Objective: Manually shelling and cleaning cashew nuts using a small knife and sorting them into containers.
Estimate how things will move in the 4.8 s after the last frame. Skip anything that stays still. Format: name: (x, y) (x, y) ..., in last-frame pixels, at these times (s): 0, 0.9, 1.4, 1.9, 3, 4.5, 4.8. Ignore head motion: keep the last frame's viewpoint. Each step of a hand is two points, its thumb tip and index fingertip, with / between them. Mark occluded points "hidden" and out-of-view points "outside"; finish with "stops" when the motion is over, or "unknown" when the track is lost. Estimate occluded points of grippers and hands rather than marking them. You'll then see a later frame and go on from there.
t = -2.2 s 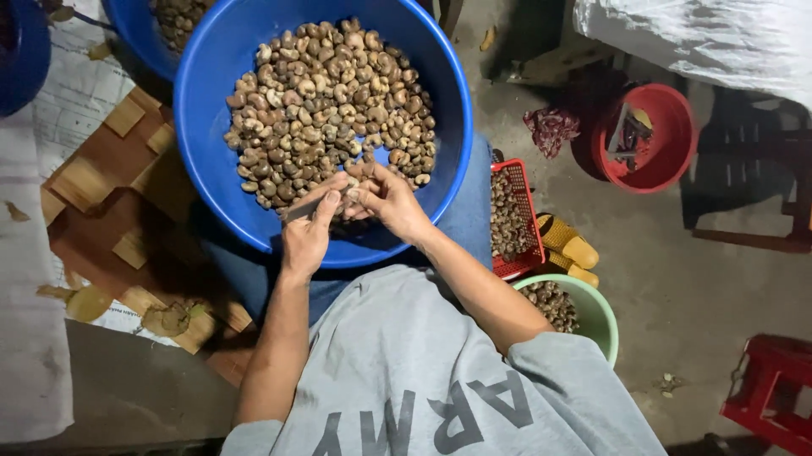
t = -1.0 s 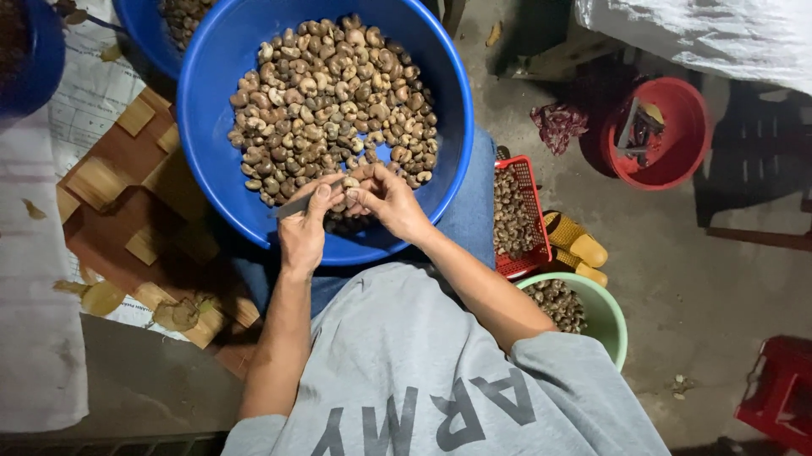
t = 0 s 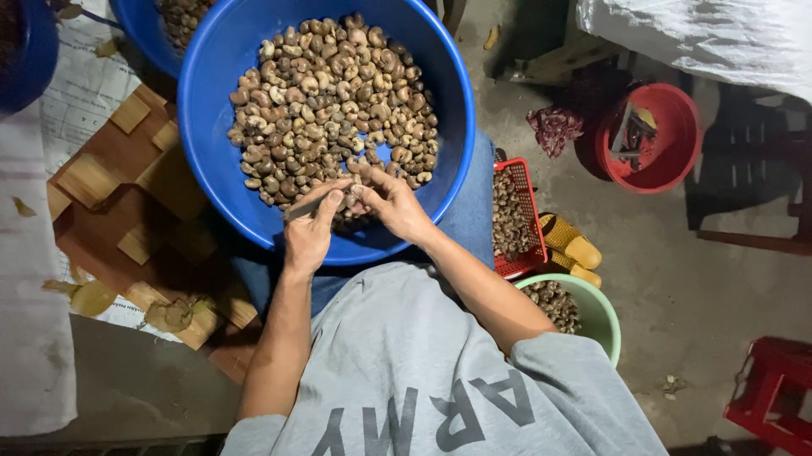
cashew nut: (354, 185) (357, 186) (385, 178) hidden hidden hidden hidden
left hand: (340, 192)/(347, 184) (339, 192)/(346, 182) (328, 184)/(340, 174) (328, 187)/(334, 177) (315, 180)/(325, 168) (323, 187)/(336, 177) (326, 191)/(338, 181)
right hand: (354, 188)/(347, 169) (364, 191)/(353, 166) (390, 181)/(380, 161) (565, 284)/(569, 282) (378, 154)/(380, 157) (352, 194)/(349, 174) (355, 195)/(351, 177)

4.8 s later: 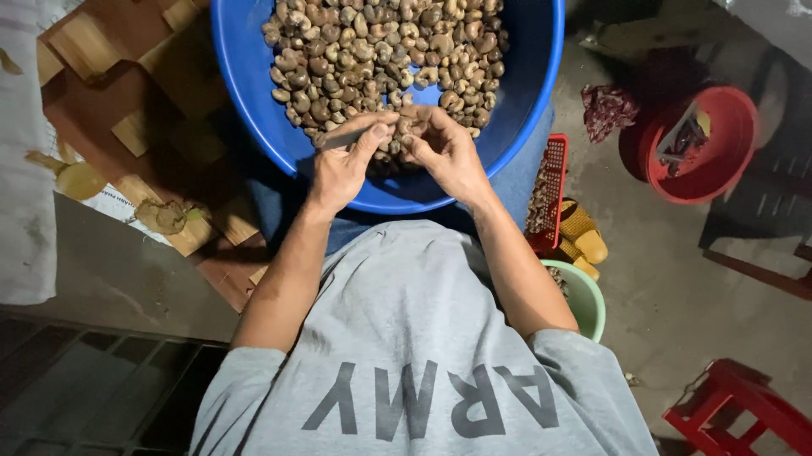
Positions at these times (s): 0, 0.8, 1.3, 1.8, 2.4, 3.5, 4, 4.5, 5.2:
left hand: (380, 127)/(395, 119) (396, 129)/(403, 121) (398, 133)/(408, 125) (393, 129)/(399, 121) (387, 130)/(398, 121) (395, 131)/(406, 123) (390, 131)/(399, 119) (393, 136)/(403, 126) (387, 130)/(396, 118)

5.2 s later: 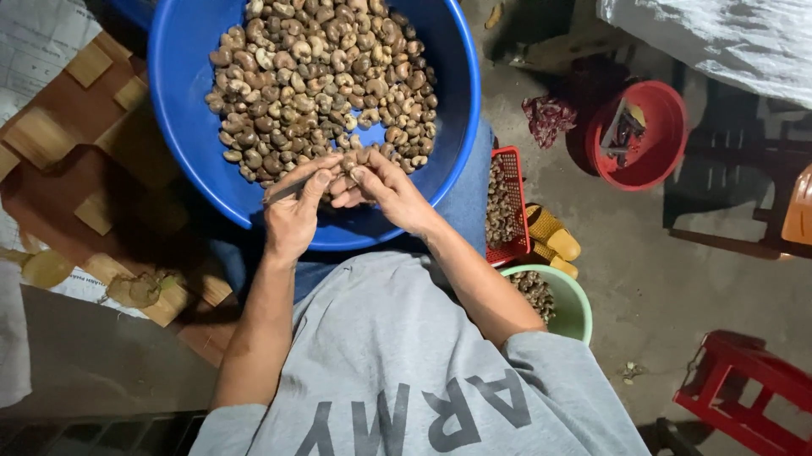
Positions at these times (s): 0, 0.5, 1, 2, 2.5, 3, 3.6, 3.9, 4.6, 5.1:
right hand: (356, 168)/(344, 170) (484, 167)/(480, 151) (531, 293)/(540, 288) (366, 167)/(366, 158) (348, 170)/(346, 150) (352, 162)/(346, 146) (355, 175)/(352, 151) (356, 177)/(355, 156) (340, 183)/(344, 157) (349, 180)/(348, 157)

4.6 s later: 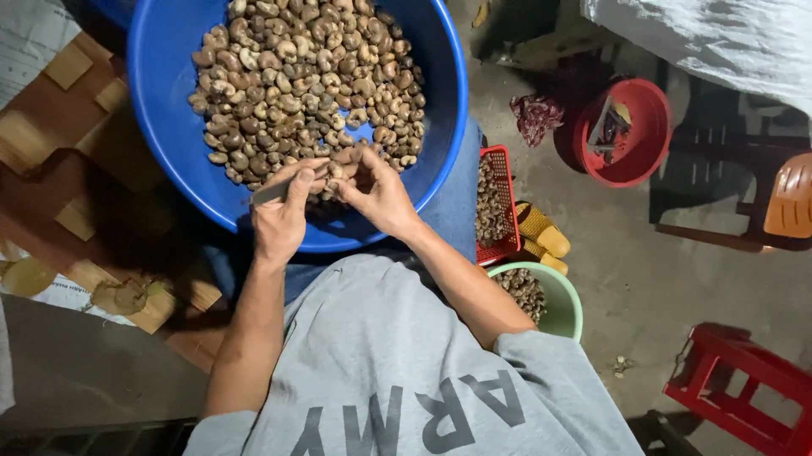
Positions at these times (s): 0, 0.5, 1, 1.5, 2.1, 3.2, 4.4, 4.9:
small knife: (279, 190) (280, 193) (284, 195) (286, 196) (294, 199) (289, 193) (290, 190) (283, 191)
left hand: (306, 173)/(319, 166) (311, 173)/(322, 167) (314, 177)/(325, 167) (317, 178)/(325, 169) (326, 182)/(333, 169) (320, 175)/(328, 166) (317, 177)/(324, 167) (308, 177)/(315, 163)
right hand: (332, 183)/(336, 157) (341, 180)/(339, 157) (338, 179)/(337, 156) (345, 173)/(337, 172) (351, 170)/(338, 166) (493, 191)/(492, 186) (385, 122)/(386, 101) (370, 120)/(367, 124)

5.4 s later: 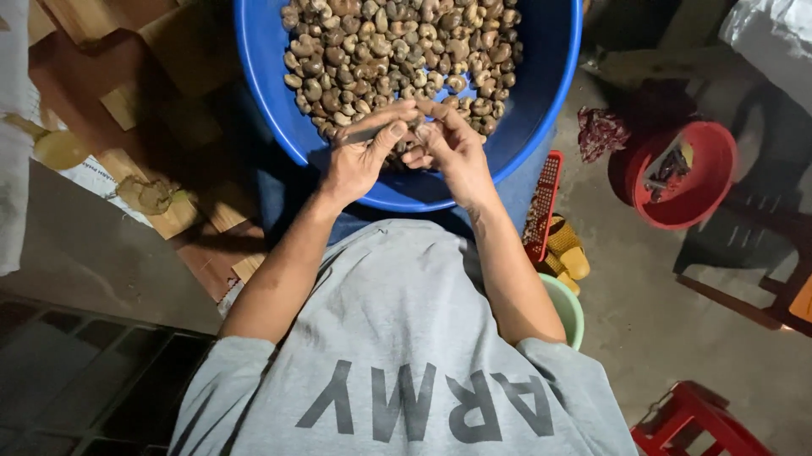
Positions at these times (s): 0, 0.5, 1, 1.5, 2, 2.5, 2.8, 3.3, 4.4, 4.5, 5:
left hand: (401, 124)/(413, 108) (400, 124)/(413, 117) (399, 124)/(412, 119) (393, 117)/(407, 112) (398, 118)/(411, 113) (396, 118)/(410, 114) (402, 123)/(412, 116) (406, 123)/(413, 117) (411, 131)/(418, 124) (409, 130)/(418, 123) (402, 122)/(412, 114)
right hand: (425, 130)/(419, 105) (423, 132)/(423, 106) (414, 136)/(416, 112) (409, 141)/(414, 123) (411, 140)/(417, 115) (412, 137)/(417, 114) (405, 138)/(416, 116) (413, 136)/(417, 123) (429, 131)/(415, 108) (427, 132)/(413, 112) (425, 136)/(411, 118)

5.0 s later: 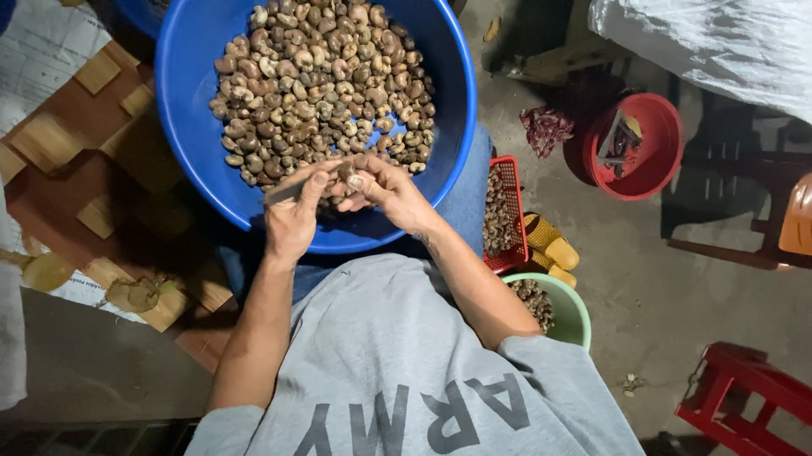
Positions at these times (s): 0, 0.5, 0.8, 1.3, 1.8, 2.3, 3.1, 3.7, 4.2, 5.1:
cashew nut: (348, 171) (352, 168) (349, 173) (399, 166) hidden hidden hidden hidden hidden hidden
left hand: (325, 173)/(335, 164) (328, 181)/(338, 171) (322, 181)/(333, 168) (316, 175)/(331, 165) (324, 173)/(333, 165) (326, 173)/(336, 165) (326, 173)/(339, 167) (327, 180)/(338, 170) (338, 184)/(348, 176) (331, 189)/(342, 178)
right hand: (356, 178)/(342, 166) (357, 177)/(344, 158) (357, 177)/(341, 160) (397, 172)/(395, 151) (530, 280)/(528, 285) (520, 202)/(530, 186) (385, 115)/(378, 98) (360, 181)/(352, 157) (357, 181)/(351, 158) (355, 195)/(351, 161)

